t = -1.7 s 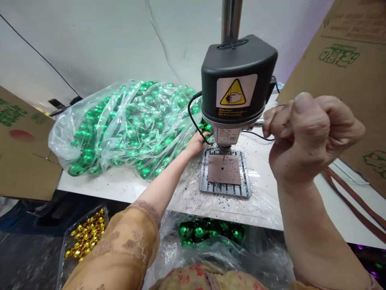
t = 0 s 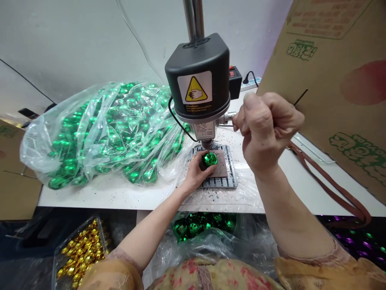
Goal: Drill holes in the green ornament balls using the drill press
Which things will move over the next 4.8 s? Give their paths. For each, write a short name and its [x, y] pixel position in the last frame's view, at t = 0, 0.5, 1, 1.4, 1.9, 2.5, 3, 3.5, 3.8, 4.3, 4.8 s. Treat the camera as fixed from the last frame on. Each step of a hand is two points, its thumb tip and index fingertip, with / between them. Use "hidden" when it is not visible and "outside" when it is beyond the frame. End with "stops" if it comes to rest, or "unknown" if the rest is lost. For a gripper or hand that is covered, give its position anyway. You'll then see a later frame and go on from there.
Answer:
green faceted ornament ball: hidden hidden hidden hidden hidden hidden hidden [185, 154] [194, 157] [206, 154] [210, 156]
left hand: [215, 165]/[209, 151] [216, 165]/[209, 152] [216, 165]/[210, 152] [216, 164]/[207, 153] [209, 237]/[220, 227] [182, 170]/[190, 170] [180, 149]/[183, 146] [185, 153]/[183, 145] [194, 156]/[190, 149] [209, 157]/[204, 146] [212, 163]/[206, 149]
right hand: [246, 95]/[253, 131] [244, 117]/[253, 147] [241, 131]/[257, 155] [244, 118]/[254, 148] [246, 80]/[259, 116] [248, 86]/[251, 125] [247, 93]/[253, 131] [246, 96]/[251, 133] [248, 98]/[250, 135] [247, 101]/[251, 137] [249, 102]/[253, 138]

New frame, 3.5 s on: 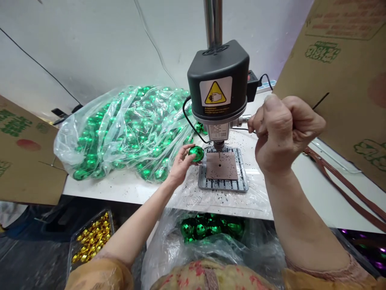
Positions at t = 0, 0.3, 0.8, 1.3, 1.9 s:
green faceted ornament ball: [196, 154] [205, 157] [217, 155] [220, 158] [221, 160]
left hand: [196, 153]/[195, 146] [205, 156]/[201, 150] [220, 159]/[214, 147] [222, 165]/[217, 151] [226, 166]/[218, 155]
right hand: [264, 99]/[267, 135] [266, 101]/[266, 136] [265, 104]/[267, 138] [267, 105]/[269, 139] [266, 71]/[273, 117]

